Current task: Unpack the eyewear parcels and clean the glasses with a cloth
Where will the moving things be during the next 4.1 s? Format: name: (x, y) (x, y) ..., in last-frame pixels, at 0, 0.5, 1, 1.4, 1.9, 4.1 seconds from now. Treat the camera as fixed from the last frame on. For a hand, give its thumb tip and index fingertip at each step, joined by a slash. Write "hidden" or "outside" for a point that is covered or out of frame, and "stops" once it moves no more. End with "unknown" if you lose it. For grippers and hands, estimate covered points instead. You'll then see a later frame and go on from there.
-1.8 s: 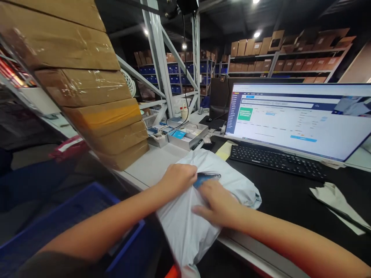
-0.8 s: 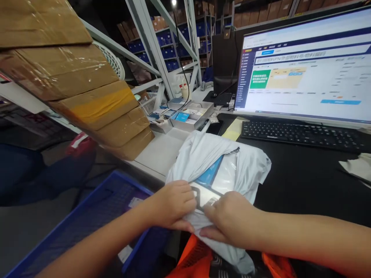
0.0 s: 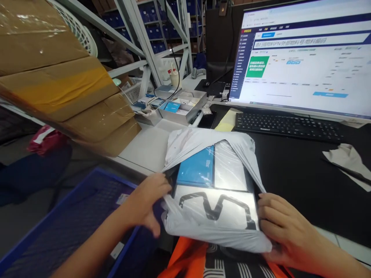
white plastic mailer bag: (213, 184) (210, 177) (212, 169) (209, 175) (227, 192) (226, 161)
eyewear box in clear zip bag: (213, 189) (214, 197) (218, 198) (222, 195) (230, 178) (177, 182)
left hand: (163, 239)/(171, 193) (167, 226)/(159, 236) (173, 225)/(167, 223) (169, 232)/(171, 232) (176, 211)/(174, 216) unknown
right hand: (257, 240)/(268, 239) (262, 248)/(271, 253) (263, 238)/(266, 242) (262, 243)/(267, 251) (265, 222)/(281, 211) (209, 236)/(216, 234)

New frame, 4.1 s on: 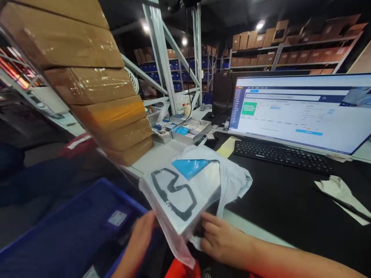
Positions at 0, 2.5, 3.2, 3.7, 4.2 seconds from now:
white plastic mailer bag: (223, 176) (197, 170) stops
eyewear box in clear zip bag: (181, 192) (237, 191) (253, 211) (252, 222) (250, 224)
right hand: (204, 246)/(210, 246) (286, 203)/(287, 201) (243, 273)/outside outside (321, 277)/outside

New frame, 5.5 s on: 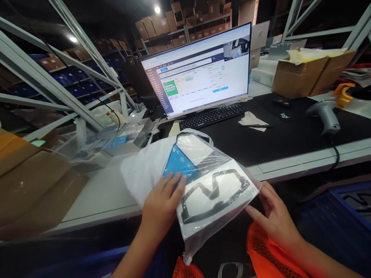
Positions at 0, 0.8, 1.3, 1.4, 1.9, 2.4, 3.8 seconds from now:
eyewear box in clear zip bag: (209, 189) (209, 183) (205, 175) (202, 171) (184, 161) (175, 159) (183, 163)
left hand: (176, 191)/(185, 179) (174, 186)/(186, 174) (191, 175)/(191, 168) (194, 148)/(192, 156) (188, 130)/(181, 141) (175, 131)/(170, 142) (182, 136)/(175, 144)
right hand: (246, 203)/(245, 179) (246, 209)/(240, 164) (239, 178)/(226, 151) (234, 167)/(221, 148) (207, 134)/(200, 135) (189, 121)/(176, 134) (200, 134)/(192, 140)

